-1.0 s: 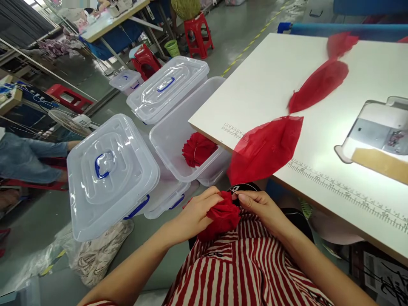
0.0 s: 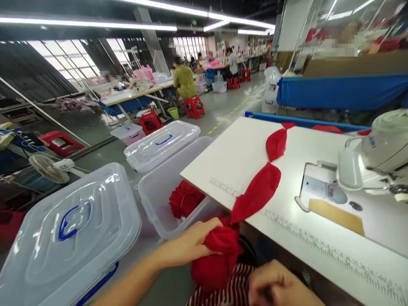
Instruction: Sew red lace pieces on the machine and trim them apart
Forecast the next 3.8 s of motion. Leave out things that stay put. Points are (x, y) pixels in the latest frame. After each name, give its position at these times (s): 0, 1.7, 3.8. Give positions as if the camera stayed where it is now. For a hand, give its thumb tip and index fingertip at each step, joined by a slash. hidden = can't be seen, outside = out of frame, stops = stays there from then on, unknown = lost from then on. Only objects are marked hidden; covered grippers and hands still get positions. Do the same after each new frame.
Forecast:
red lace bundle: (217, 257) (222, 252) (216, 244)
chain of red lace pieces: (263, 180) (259, 175) (246, 169)
left hand: (226, 245)/(223, 238) (232, 249)/(222, 245) (216, 240)/(219, 225)
right hand: (271, 286)/outside (263, 280)/(246, 284) (246, 260)/(238, 263)

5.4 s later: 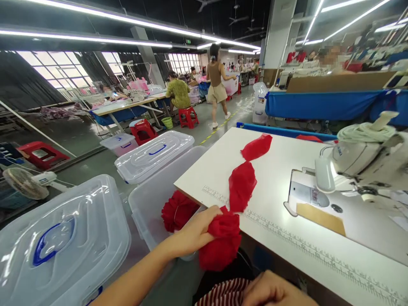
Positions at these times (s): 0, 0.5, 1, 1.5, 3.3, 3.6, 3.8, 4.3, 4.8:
red lace bundle: (221, 240) (200, 274) (194, 277) (194, 291) (222, 220) (225, 222) (214, 247) (201, 261) (196, 264)
chain of red lace pieces: (246, 173) (237, 184) (233, 189) (230, 193) (246, 164) (245, 169) (241, 184) (236, 193) (234, 196)
red-handled thread snips: hidden (223, 245) (213, 249) (211, 258) hidden hidden (248, 239) (227, 235) (219, 233)
left hand: (221, 224)/(223, 224) (193, 267)/(204, 266) (189, 272)/(200, 271) (194, 285)/(198, 291) (234, 197)/(227, 183) (229, 208)/(226, 202) (223, 234)/(224, 221) (200, 251)/(209, 249) (196, 256)/(204, 255)
right hand: (259, 292)/outside (226, 246)/(218, 257) (215, 253)/(208, 258) (214, 260)/(211, 275) unknown

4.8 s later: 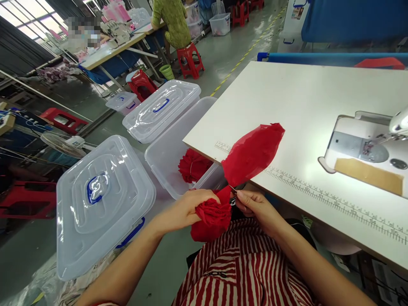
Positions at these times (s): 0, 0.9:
right hand: (236, 191)/(244, 208) (245, 196)/(250, 213)

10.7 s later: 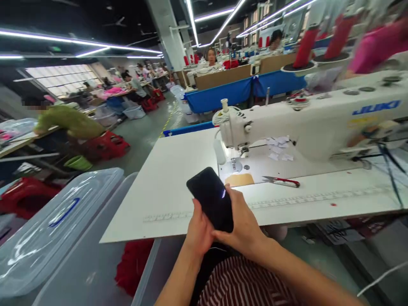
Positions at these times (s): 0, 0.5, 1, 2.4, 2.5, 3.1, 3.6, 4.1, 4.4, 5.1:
right hand: (215, 230)/(224, 188) (219, 212)/(220, 187) (217, 237)/(209, 225) (224, 230)/(214, 233) (223, 231)/(213, 233) (222, 234)/(212, 231) (221, 231)/(215, 233) (221, 230)/(212, 224) (215, 232)/(208, 222) (225, 221)/(219, 221)

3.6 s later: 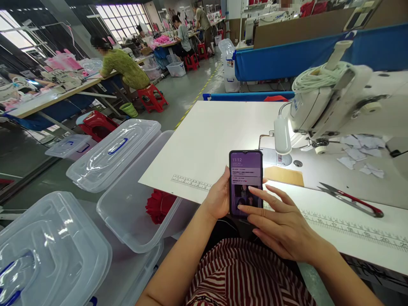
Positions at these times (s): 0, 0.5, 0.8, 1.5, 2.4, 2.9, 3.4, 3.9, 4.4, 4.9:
right hand: (256, 224)/(248, 222) (255, 222)/(248, 213) (246, 220)/(242, 207) (263, 215)/(256, 213) (253, 218)/(251, 208) (273, 220)/(264, 218) (262, 203)/(259, 192) (251, 189)/(249, 169) (271, 212)/(263, 207) (269, 218)/(258, 219)

